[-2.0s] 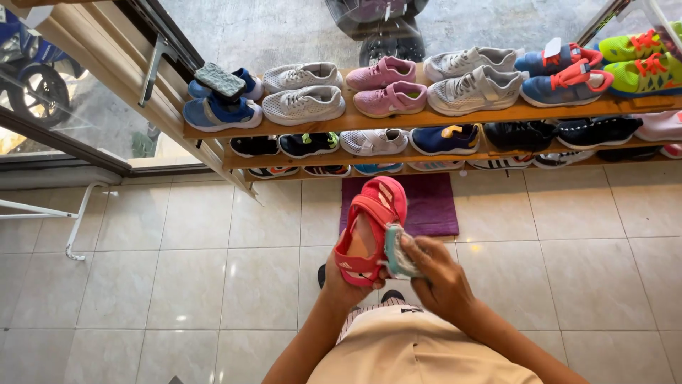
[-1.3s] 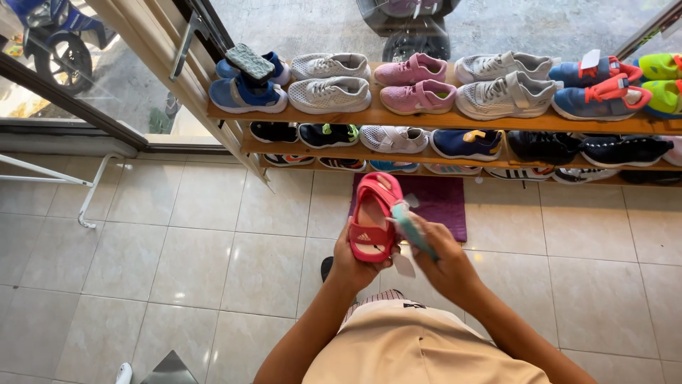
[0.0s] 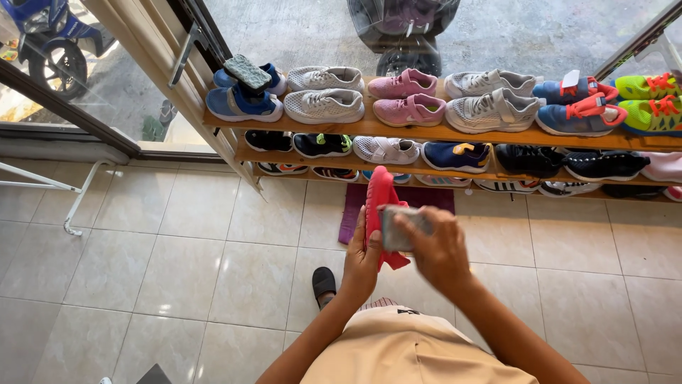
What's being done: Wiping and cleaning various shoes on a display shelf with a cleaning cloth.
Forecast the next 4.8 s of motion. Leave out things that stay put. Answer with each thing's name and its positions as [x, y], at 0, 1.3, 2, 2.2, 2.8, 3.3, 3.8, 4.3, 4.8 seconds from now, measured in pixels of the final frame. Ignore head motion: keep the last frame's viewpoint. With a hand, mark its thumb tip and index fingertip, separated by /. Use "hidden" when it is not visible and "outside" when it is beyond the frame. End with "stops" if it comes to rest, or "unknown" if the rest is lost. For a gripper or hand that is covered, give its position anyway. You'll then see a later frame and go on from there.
red child's sandal: [383, 213] [388, 230] [375, 230] [368, 229] [367, 235] [378, 244] [372, 240] [352, 227] [326, 209]
teal and grey cleaning sponge cloth: [401, 227] [426, 199] [399, 215] [397, 223] [417, 216] [419, 206] [412, 211] [388, 241] [371, 244]
left hand: [376, 233]/[365, 205] [393, 257]/[336, 230] [384, 257]/[332, 226] [377, 256]/[326, 223] [376, 261]/[327, 227] [356, 248]/[359, 238] [339, 245]/[368, 246] [327, 240]/[364, 244] [326, 267]/[340, 248]
right hand: [411, 238]/[398, 218] [428, 216]/[423, 191] [413, 224]/[405, 203] [417, 227]/[404, 210] [421, 230]/[413, 211] [429, 220]/[418, 199] [409, 233]/[404, 223] [392, 264]/[388, 235] [356, 261]/[353, 231]

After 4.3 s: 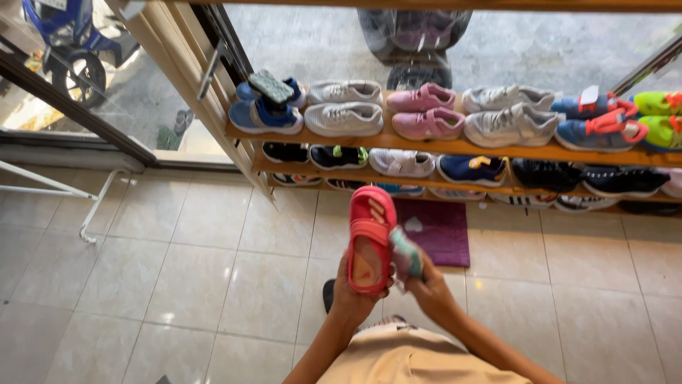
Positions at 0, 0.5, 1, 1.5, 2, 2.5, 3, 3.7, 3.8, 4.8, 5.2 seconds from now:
red child's sandal: [371, 239] [343, 221] [324, 151] outside outside outside outside outside outside hidden hidden
teal and grey cleaning sponge cloth: [405, 254] [389, 256] [401, 178] outside outside outside outside outside outside [315, 147] [382, 163]
navy high-top sneaker with pink stripes: hidden hidden outside outside outside outside outside outside outside [264, 178] [310, 209]
left hand: [346, 251]/[383, 257] [342, 279]/[355, 260] unknown
right hand: [410, 277]/[405, 248] [374, 273]/[371, 244] [367, 215]/[371, 194] outside outside outside outside outside outside [317, 174]/[300, 144] [385, 178]/[378, 150]

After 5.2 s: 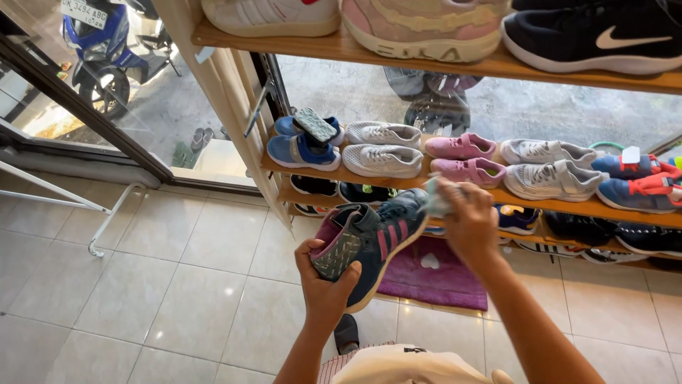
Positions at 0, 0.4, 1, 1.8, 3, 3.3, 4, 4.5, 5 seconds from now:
teal and grey cleaning sponge cloth: [438, 197] [481, 208] [481, 226] [465, 275] [341, 243] [299, 304] [302, 289] [318, 279] [340, 245]
navy high-top sneaker with pink stripes: [368, 243] [444, 261] [456, 307] [449, 333] [351, 315] [306, 280] [291, 286] [285, 296] [316, 300]
left hand: [354, 263]/[321, 240] [440, 320]/[421, 304] [423, 309]/[444, 296] [426, 335]/[438, 312] [337, 314]/[327, 280] [286, 288]/[295, 272] [273, 286]/[302, 279] [267, 296]/[302, 292] [293, 293]/[298, 271]
right hand: [439, 213]/[436, 185] [468, 219]/[455, 213] [476, 240]/[468, 227] [480, 269]/[472, 254] [358, 253]/[344, 235] [309, 318]/[293, 298] [313, 299]/[297, 295] [334, 275]/[321, 263] [357, 265]/[344, 245]

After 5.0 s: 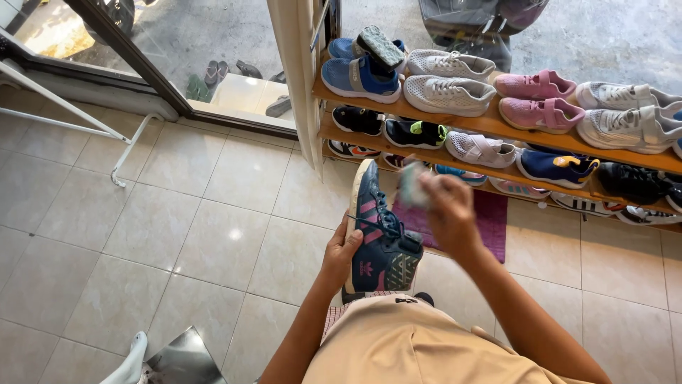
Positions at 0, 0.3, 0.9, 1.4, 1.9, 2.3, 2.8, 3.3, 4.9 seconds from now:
teal and grey cleaning sponge cloth: [413, 185] [391, 205] [374, 240] [387, 205] [373, 248] [385, 250] [408, 267] [460, 242] [410, 171]
navy high-top sneaker with pink stripes: [379, 240] [389, 254] [386, 213] [382, 229] [382, 218] [376, 212] [382, 205] [433, 221] [379, 254]
left hand: [357, 232]/[357, 212] [373, 243]/[365, 215] [383, 260]/[337, 217] [383, 263]/[345, 222] [383, 255]/[342, 219] [389, 244]/[349, 219] [360, 207]/[368, 199] [407, 221]/[447, 219] [348, 246]/[368, 230]
right hand: [428, 206]/[420, 184] [401, 215]/[387, 199] [394, 233]/[380, 219] [397, 219]/[387, 204] [396, 250]/[383, 230] [411, 257]/[399, 228] [423, 271]/[406, 256] [455, 237]/[461, 230] [426, 178]/[409, 162]

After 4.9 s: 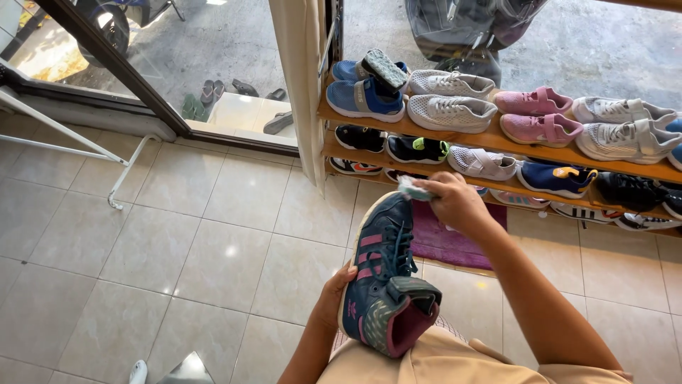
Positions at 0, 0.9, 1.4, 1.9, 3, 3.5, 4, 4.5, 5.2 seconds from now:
teal and grey cleaning sponge cloth: [416, 190] outside outside outside outside outside outside [500, 163] [395, 136]
navy high-top sneaker with pink stripes: [388, 275] [398, 108] outside outside outside outside outside hidden hidden
navy high-top sneaker with pink stripes: hidden outside outside hidden outside outside outside [417, 121] [374, 227]
left hand: [357, 268]/[376, 251] [362, 121]/[358, 98] outside outside outside outside outside [429, 148]/[390, 118] [350, 244]/[371, 223]

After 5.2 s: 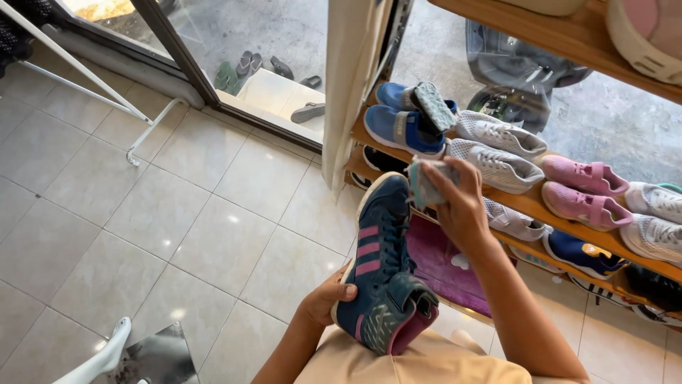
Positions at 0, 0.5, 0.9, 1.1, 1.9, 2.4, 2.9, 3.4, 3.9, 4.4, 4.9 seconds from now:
teal and grey cleaning sponge cloth: [428, 182] [335, 267] [380, 196] [372, 211] [341, 279] [307, 287] [301, 282] [321, 253] [413, 252] [436, 250] [460, 250]
navy high-top sneaker with pink stripes: [384, 269] [343, 257] [345, 279] [328, 255] [303, 247] [292, 240] [296, 239] [293, 237] [320, 240] [371, 264] [385, 251]
left hand: [354, 285]/[381, 260] [330, 286]/[332, 237] [321, 300]/[338, 256] [298, 270]/[330, 252] [276, 249]/[311, 249] [270, 247]/[304, 245] [279, 247]/[302, 239] [297, 255]/[273, 228] [291, 253]/[318, 245] [334, 266]/[372, 292] [334, 277]/[354, 258]
right hand: [429, 199]/[415, 179] [356, 261]/[332, 249] [386, 211]/[377, 200] [368, 259]/[364, 246] [345, 291]/[341, 274] [326, 308]/[303, 281] [330, 291]/[311, 265] [331, 294]/[313, 263] [390, 283]/[390, 261] [413, 260]/[395, 249] [433, 240]/[415, 227]

